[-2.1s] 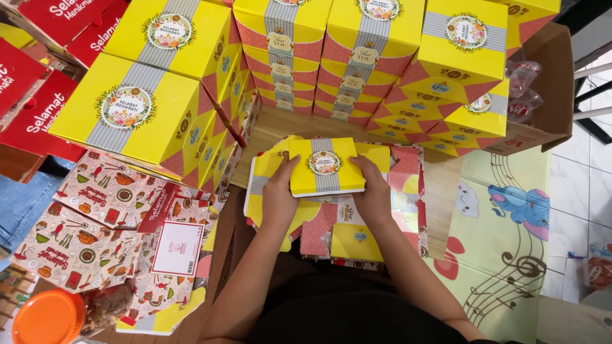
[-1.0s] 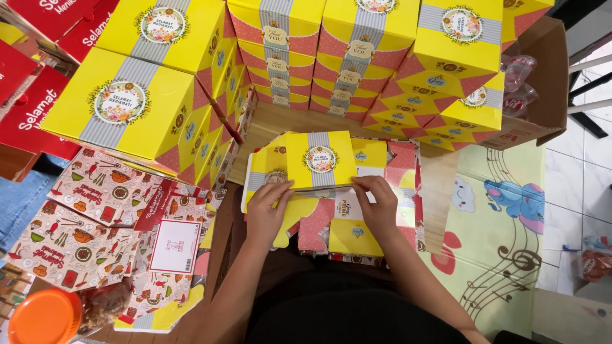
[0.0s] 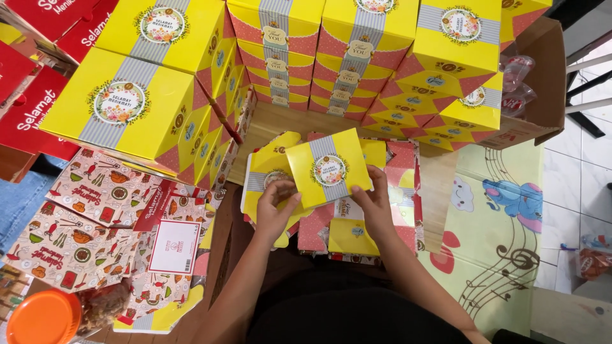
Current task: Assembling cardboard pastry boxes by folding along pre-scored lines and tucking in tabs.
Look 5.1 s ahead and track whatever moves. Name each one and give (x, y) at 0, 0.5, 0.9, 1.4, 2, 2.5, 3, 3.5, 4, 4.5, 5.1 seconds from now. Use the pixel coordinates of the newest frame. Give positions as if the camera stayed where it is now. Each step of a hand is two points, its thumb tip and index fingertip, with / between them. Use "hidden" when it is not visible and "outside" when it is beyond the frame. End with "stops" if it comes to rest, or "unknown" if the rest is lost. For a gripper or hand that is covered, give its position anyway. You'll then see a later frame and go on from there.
closed yellow pastry box: (329, 170) (346, 180) (550, 120) (509, 92) (504, 85) stops
left hand: (300, 196)/(293, 186) (321, 190)/(309, 167) (323, 192)/(317, 170) (326, 192)/(320, 170) stops
right hand: (353, 186)/(363, 168) (362, 210)/(377, 177) (543, 167)/(568, 156) (542, 118)/(537, 110) (529, 108)/(523, 102) (524, 107)/(536, 95) (487, 115)/(540, 99) (471, 126)/(528, 115) (450, 130)/(493, 123) (424, 130)/(498, 134) (422, 134)/(495, 137)

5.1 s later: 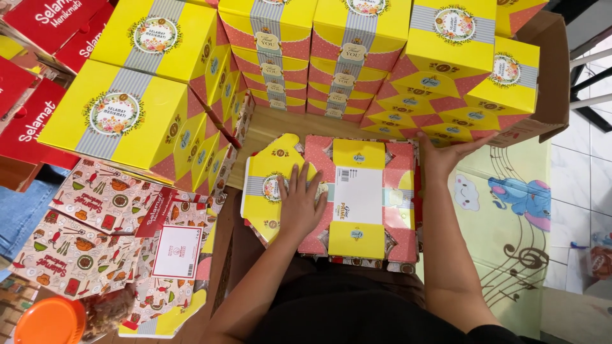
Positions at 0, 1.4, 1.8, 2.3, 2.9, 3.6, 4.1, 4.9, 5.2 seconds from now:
yellow and pink die-cut box blank: (334, 195) (334, 195) (332, 192) (340, 194) (356, 210) (331, 185) (326, 183) stops
left hand: (325, 193)/(321, 174) (325, 189)/(321, 171) (324, 189)/(320, 171) (267, 192)/(234, 173) (228, 209)/(219, 205) (250, 194)/(249, 173) (348, 213)/(347, 185) (349, 212)/(350, 185) (346, 208)/(347, 184)
right hand: (421, 132)/(495, 134) (390, 207)/(398, 192) (404, 204)/(419, 182) (434, 201)/(440, 189) (484, 199)/(490, 195) (406, 204)/(423, 180) (387, 197)/(386, 181) (374, 187)/(369, 172) (355, 169)/(352, 151)

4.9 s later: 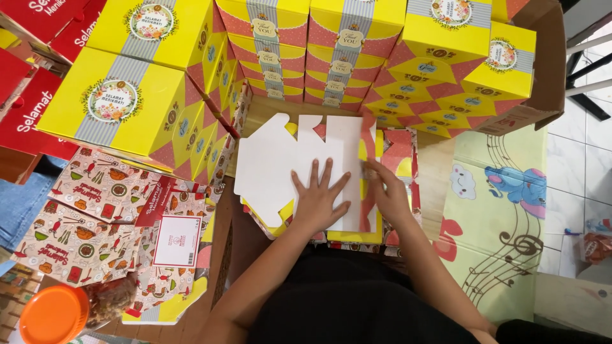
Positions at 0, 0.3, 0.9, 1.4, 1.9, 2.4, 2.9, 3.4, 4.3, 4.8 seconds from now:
yellow and pink die-cut box blank: (323, 172) (322, 173) (321, 171) (322, 171) (323, 173) (311, 169) (312, 169) (311, 170) (312, 170) (305, 166)
left hand: (347, 201)/(349, 174) (345, 197)/(346, 174) (347, 204)/(348, 175) (350, 203)/(348, 175) (362, 190)/(351, 170) (307, 187)/(297, 197) (284, 180)/(263, 162) (305, 151)/(286, 132) (274, 175)/(267, 164) (278, 168)/(280, 156)
right hand: (373, 176)/(367, 161) (354, 159)/(350, 140) (350, 191)/(353, 162) (361, 187)/(379, 165) (364, 176)/(358, 154) (312, 171)/(313, 152) (301, 168)/(313, 142) (302, 169)/(312, 144) (302, 168)/(311, 142) (321, 169)/(318, 132)

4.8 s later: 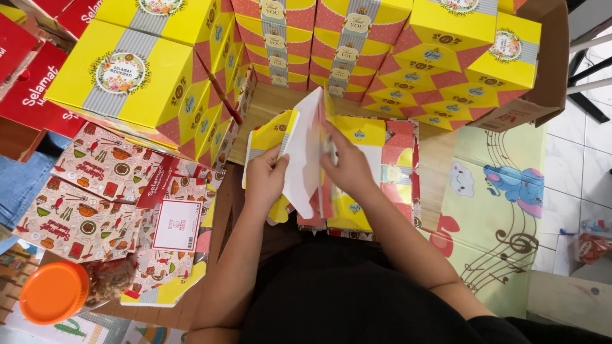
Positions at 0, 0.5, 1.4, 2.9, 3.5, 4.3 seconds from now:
left hand: (284, 157)/(285, 144) (317, 165)/(323, 139) (317, 161)/(324, 146) (263, 180)/(256, 159) (263, 199)/(253, 178) (272, 177)/(268, 153)
right hand: (327, 158)/(325, 122) (354, 163)/(350, 141) (328, 173)/(327, 154) (344, 167)/(339, 151) (346, 171)/(343, 156) (340, 171)/(340, 155)

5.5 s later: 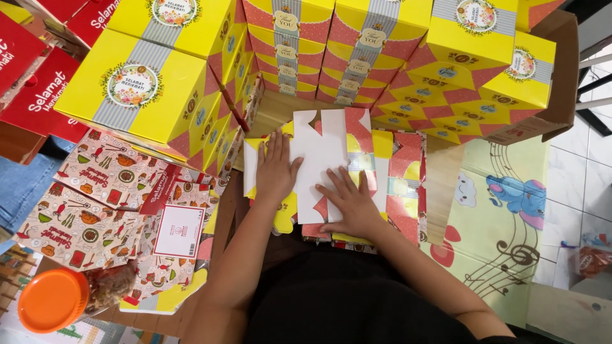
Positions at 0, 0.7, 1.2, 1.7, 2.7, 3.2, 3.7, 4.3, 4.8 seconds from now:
yellow and pink die-cut box blank: (314, 167) (313, 166) (313, 167) (312, 167) (325, 169) (298, 149) stops
left hand: (301, 155)/(287, 136) (296, 151)/(286, 135) (289, 125)/(299, 138) (309, 149)/(314, 143) (239, 177)/(240, 167) (247, 119)/(254, 115) (301, 217)/(313, 192) (314, 173)/(329, 153) (349, 175)/(334, 150)
right hand: (317, 230)/(317, 186) (306, 187)/(321, 150) (306, 187)/(326, 148) (305, 188)/(322, 150) (392, 193)/(387, 178) (357, 191)/(344, 181) (355, 200)/(350, 189) (350, 178)/(361, 155) (358, 174)/(356, 171)

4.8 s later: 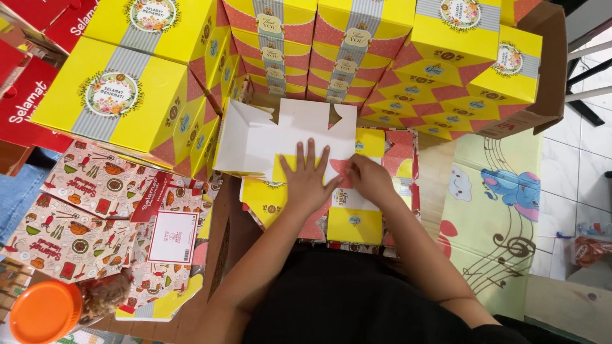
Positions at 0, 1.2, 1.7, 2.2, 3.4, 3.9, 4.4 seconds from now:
left hand: (342, 175)/(326, 149) (338, 176)/(322, 147) (338, 176)/(318, 143) (337, 179)/(314, 144) (337, 175)/(311, 140) (301, 185)/(307, 163) (307, 187)/(317, 173)
right hand: (351, 173)/(350, 170) (342, 161)/(331, 136) (324, 135)/(328, 102) (311, 145)/(299, 133) (321, 140)/(316, 119) (350, 189)/(348, 184) (329, 180)/(330, 179)

